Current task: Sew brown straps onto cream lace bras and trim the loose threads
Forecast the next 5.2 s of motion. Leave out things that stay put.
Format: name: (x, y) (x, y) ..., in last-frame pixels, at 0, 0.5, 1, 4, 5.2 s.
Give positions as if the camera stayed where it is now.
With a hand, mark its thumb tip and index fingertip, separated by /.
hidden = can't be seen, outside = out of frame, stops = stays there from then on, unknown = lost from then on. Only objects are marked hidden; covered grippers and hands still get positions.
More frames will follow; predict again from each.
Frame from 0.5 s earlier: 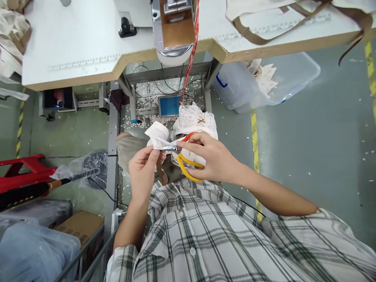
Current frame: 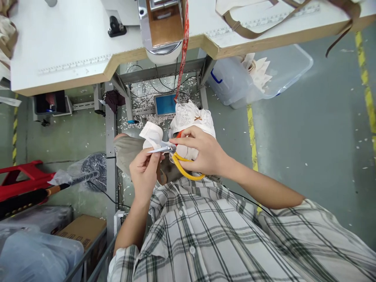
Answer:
red and yellow scissors: (181, 153) (178, 154) (185, 155) outside outside
cream lace bra: (183, 128) (183, 127) (185, 129) (216, 122) (191, 125)
black thread snips on red cord: hidden hidden hidden (218, 134) (176, 138)
left hand: (156, 152)/(158, 150) (157, 153)/(159, 152) (159, 154)/(161, 152) (177, 122)/(171, 119) (165, 134)/(162, 132)
right hand: (177, 158)/(169, 142) (176, 160)/(168, 143) (179, 160)/(171, 144) (207, 131)/(204, 134) (171, 139)/(173, 140)

